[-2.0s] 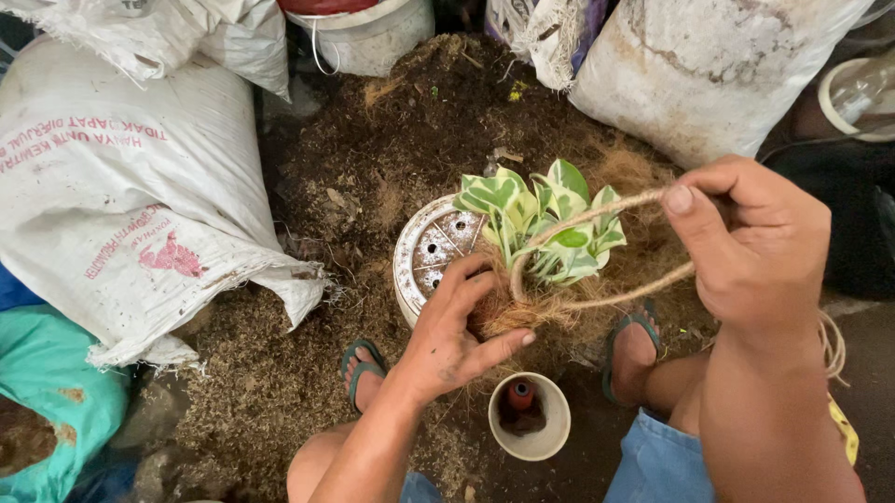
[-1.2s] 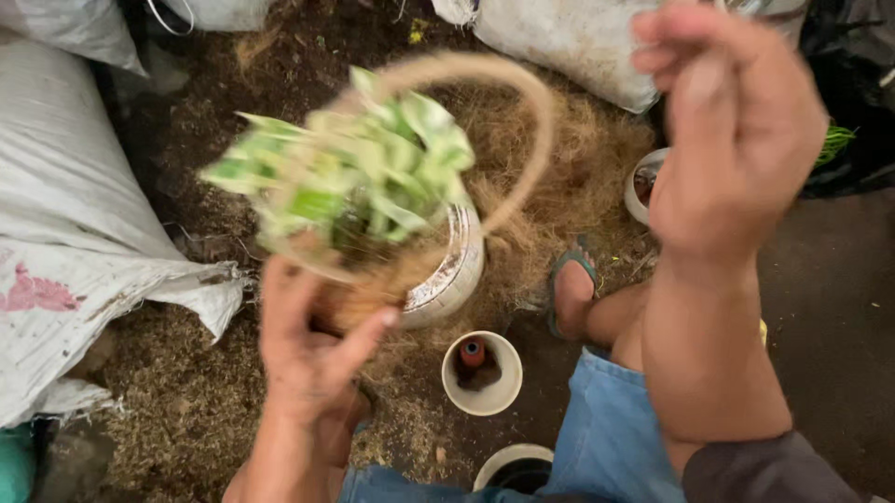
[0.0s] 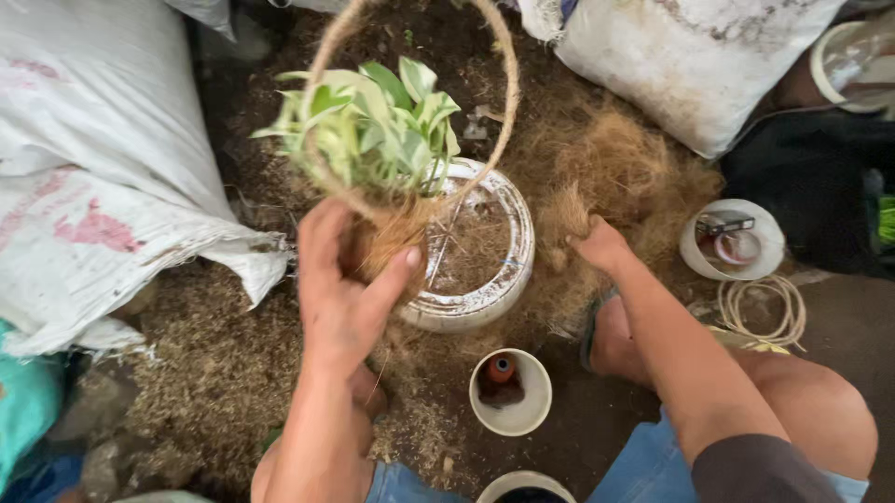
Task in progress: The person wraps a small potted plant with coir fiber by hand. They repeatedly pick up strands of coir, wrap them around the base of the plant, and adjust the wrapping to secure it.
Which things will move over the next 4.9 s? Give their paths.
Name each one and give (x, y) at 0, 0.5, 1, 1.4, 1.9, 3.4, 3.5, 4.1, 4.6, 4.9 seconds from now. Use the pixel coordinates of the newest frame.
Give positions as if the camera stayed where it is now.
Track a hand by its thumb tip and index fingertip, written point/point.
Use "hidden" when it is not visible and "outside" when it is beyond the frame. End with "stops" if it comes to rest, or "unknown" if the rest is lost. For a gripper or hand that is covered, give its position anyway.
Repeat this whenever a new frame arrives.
variegated plant with coir-wrapped base and rope loop: (385, 182) (422, 196) (410, 171) (415, 153) (417, 155) (430, 149) stops
clump of brown coir fiber: (615, 156) (615, 156) (615, 156) (615, 156) hidden (665, 145) (667, 149) (719, 115) (648, 108) (643, 123)
left hand: (414, 259)/(357, 196) (438, 225)/(404, 199) (431, 197)/(395, 176) (432, 178)/(399, 156) (440, 177)/(379, 148) (635, 184)/(631, 101) (624, 176)/(623, 122) (549, 204)/(546, 180) (648, 134)/(620, 122) (627, 126)/(612, 128)
right hand: (566, 236)/(591, 217) (620, 170)/(650, 147) (639, 186)/(653, 175) (662, 184)/(660, 175) (592, 157)/(582, 115) (687, 116)/(680, 101) (701, 109)/(694, 97) (799, 74)/(801, 56) (687, 98)/(673, 76) (651, 114)/(646, 103)

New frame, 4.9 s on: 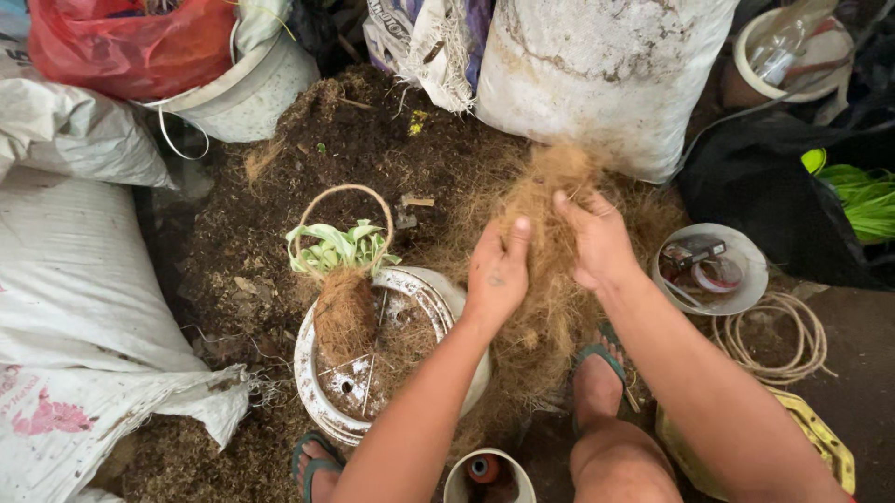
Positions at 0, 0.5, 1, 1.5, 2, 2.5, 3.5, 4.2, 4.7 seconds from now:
clump of brown coir fiber: (548, 207) (543, 197) (528, 195) (527, 203) (517, 217) (525, 224) (537, 224) (719, 142) (481, 257)
left hand: (526, 220)/(521, 216) (528, 224)/(486, 200) (505, 233)/(479, 213) (511, 232)/(499, 219) (474, 219)/(463, 219) (457, 220)/(456, 222) (487, 225)/(484, 233) (500, 263)/(446, 245) (397, 266)/(447, 244)
right hand: (557, 193)/(552, 181) (538, 220)/(541, 199) (534, 225)/(537, 201) (521, 228)/(517, 203) (539, 215)/(533, 199) (562, 196)/(550, 187) (548, 216)/(548, 199) (734, 113)/(724, 101) (482, 236)/(466, 239)

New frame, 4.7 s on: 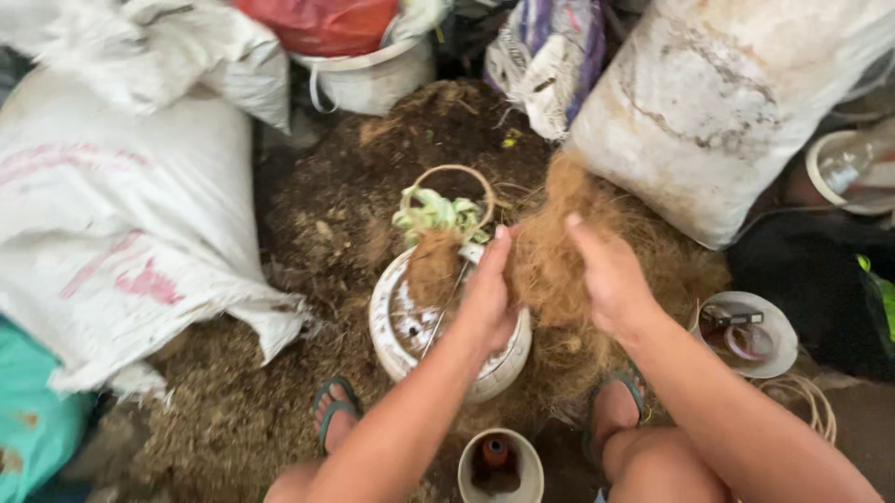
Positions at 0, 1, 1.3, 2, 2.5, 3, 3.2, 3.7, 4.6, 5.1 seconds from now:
clump of brown coir fiber: (551, 249) (419, 307) (435, 302) (438, 304) (402, 315) (436, 298) (432, 304) (468, 318) (431, 304) (437, 301)
left hand: (500, 227)/(534, 225) (384, 318)/(400, 288) (429, 319)/(429, 290) (440, 318)/(430, 288) (394, 302)/(396, 288) (465, 333)/(455, 298) (445, 322)/(445, 291) (490, 364)/(448, 305) (403, 319)/(408, 291) (435, 343)/(422, 297)
right hand: (576, 221)/(555, 223) (459, 336)/(459, 320) (484, 300)/(488, 290) (480, 331)/(474, 298) (442, 388)/(435, 322) (471, 331)/(464, 326) (450, 371)/(451, 369) (495, 298)/(490, 290) (461, 330)/(457, 316) (466, 324)/(459, 316)

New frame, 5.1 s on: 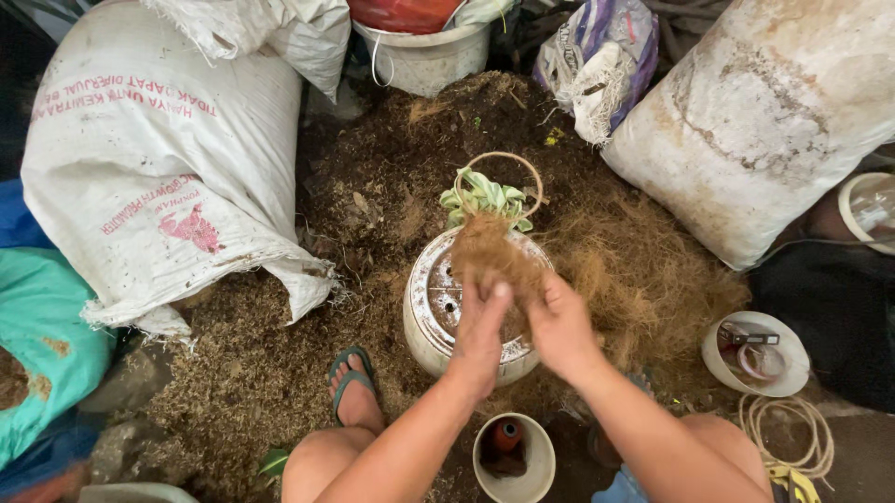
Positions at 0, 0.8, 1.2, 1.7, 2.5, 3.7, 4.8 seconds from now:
clump of brown coir fiber: (499, 263) (460, 298) (469, 318) (470, 321) (530, 314) (490, 286) (513, 306)
left hand: (506, 289)/(485, 258) (454, 254)/(467, 274) (412, 240)/(435, 268) (392, 237)/(419, 257) (512, 332)/(506, 322) (476, 255)/(491, 279) (503, 268)/(510, 307)
right hand: (518, 290)/(511, 284) (485, 324)/(478, 313) (492, 335)/(492, 348) (498, 327)/(505, 339) (533, 318)/(525, 308) (500, 316)/(509, 272) (509, 325)/(514, 293)

